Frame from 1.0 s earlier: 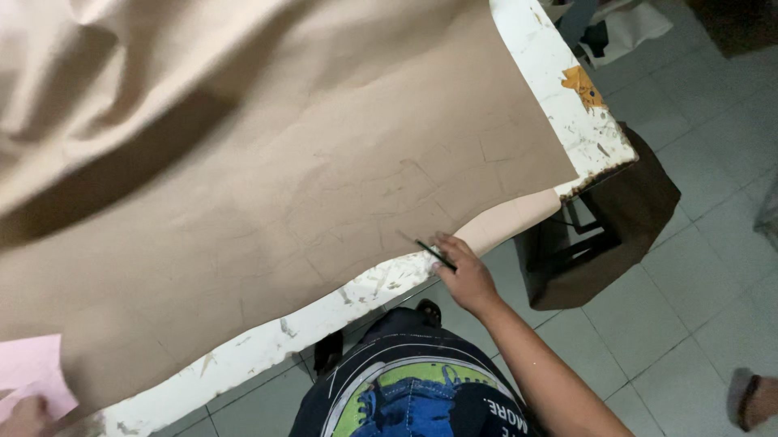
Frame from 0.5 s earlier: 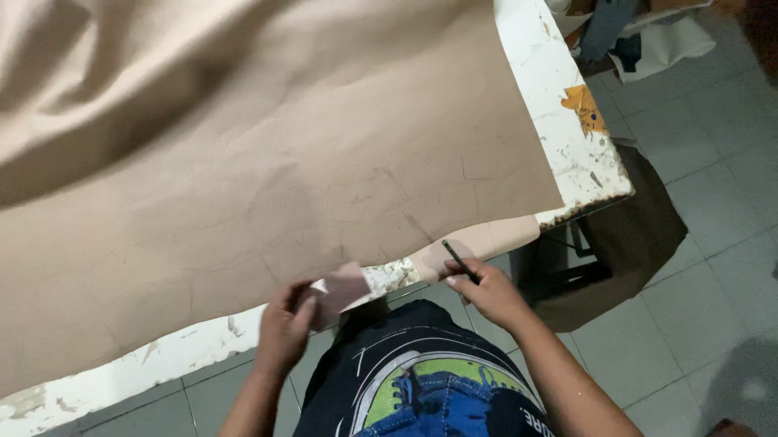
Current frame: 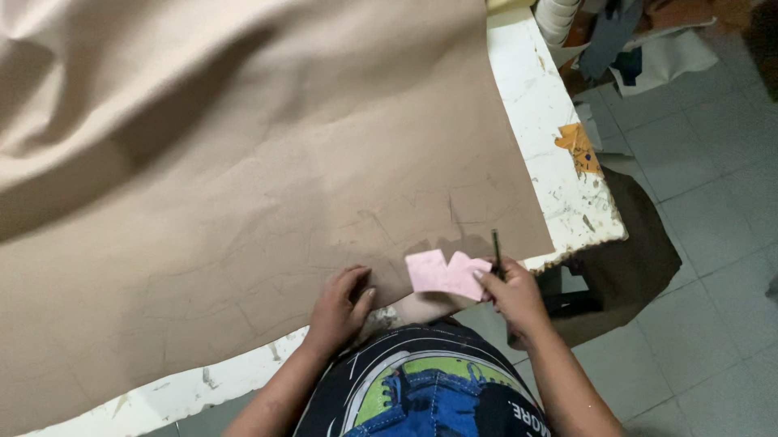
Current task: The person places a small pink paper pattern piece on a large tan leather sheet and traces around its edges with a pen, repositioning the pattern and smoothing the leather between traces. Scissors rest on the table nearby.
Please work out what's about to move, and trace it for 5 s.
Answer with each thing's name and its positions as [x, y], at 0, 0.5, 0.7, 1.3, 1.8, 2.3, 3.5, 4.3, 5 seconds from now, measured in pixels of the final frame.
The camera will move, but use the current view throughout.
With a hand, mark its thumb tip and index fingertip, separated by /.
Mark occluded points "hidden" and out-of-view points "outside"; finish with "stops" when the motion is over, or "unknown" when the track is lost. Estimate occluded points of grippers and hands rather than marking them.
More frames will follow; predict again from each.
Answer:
pink paper pattern piece: [447, 276] [527, 165] [522, 158] [514, 153] [518, 151] [520, 152] [523, 158] [488, 141] [474, 151]
dark green pen: [497, 254] [568, 157] [555, 155] [544, 148] [544, 145] [548, 145] [561, 135] [539, 120] [519, 152]
left hand: [371, 291]/[367, 270] [432, 281]/[424, 264] [508, 267]/[504, 238] [407, 264]/[380, 246] [311, 286]/[291, 275] [251, 301]/[214, 297] [253, 310]/[219, 305] [462, 197]/[445, 160] [479, 152]/[470, 143]
right hand: [478, 276]/[478, 266] [559, 170]/[564, 158] [551, 164]/[557, 150] [542, 161]/[547, 151] [545, 158]/[549, 155] [549, 158]/[552, 156] [551, 148]/[557, 149] [527, 147]/[523, 143] [515, 172]/[504, 173]

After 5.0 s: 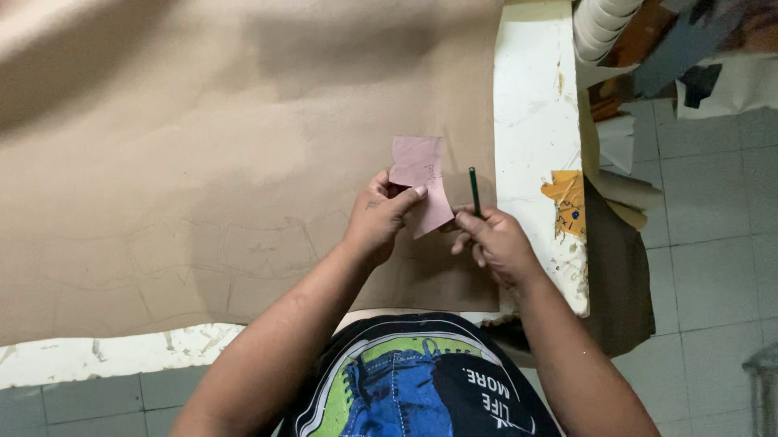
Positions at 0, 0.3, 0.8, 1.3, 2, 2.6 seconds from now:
pink paper pattern piece: [422, 182] [456, 171] [440, 186] [442, 185] [437, 186] [447, 176]
dark green pen: [475, 194] [513, 184] [500, 177] [498, 176] [482, 174] [506, 165]
left hand: [421, 190]/[419, 172] [404, 174]/[409, 164] [407, 183]/[408, 166] [413, 177]/[417, 164] [399, 208]/[399, 175] [406, 207]/[407, 180]
right hand: [462, 217]/[454, 211] [493, 200]/[493, 194] [478, 196]/[481, 188] [482, 201]/[493, 174] [472, 208]/[484, 164] [485, 186]/[490, 173]

